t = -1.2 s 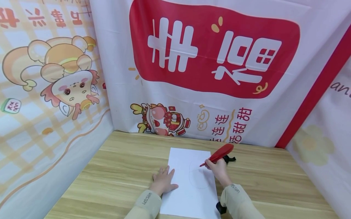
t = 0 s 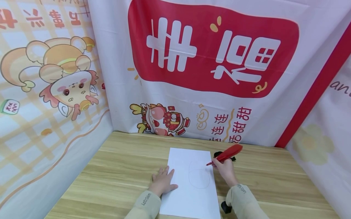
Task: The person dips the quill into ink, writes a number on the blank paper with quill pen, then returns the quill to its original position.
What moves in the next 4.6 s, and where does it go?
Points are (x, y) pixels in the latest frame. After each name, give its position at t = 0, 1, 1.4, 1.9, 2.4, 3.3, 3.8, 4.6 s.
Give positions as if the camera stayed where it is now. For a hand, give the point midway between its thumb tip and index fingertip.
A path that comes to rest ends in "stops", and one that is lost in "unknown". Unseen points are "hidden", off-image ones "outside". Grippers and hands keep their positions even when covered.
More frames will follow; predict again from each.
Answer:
red feather quill pen: (225, 155) (235, 155) (237, 155) (244, 156) (250, 158) (251, 159) (244, 164) (235, 168)
right hand: (211, 159) (219, 158) (222, 159) (228, 159) (233, 159) (237, 159) (235, 160) (232, 158)

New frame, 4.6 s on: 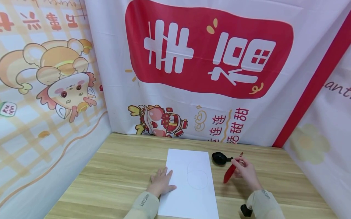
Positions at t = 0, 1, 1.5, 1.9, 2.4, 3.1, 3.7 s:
red feather quill pen: (233, 168) (239, 176) (237, 176) (236, 177) stops
right hand: (230, 159) (233, 167) (231, 172) (231, 173) (231, 174) (232, 165) (226, 155)

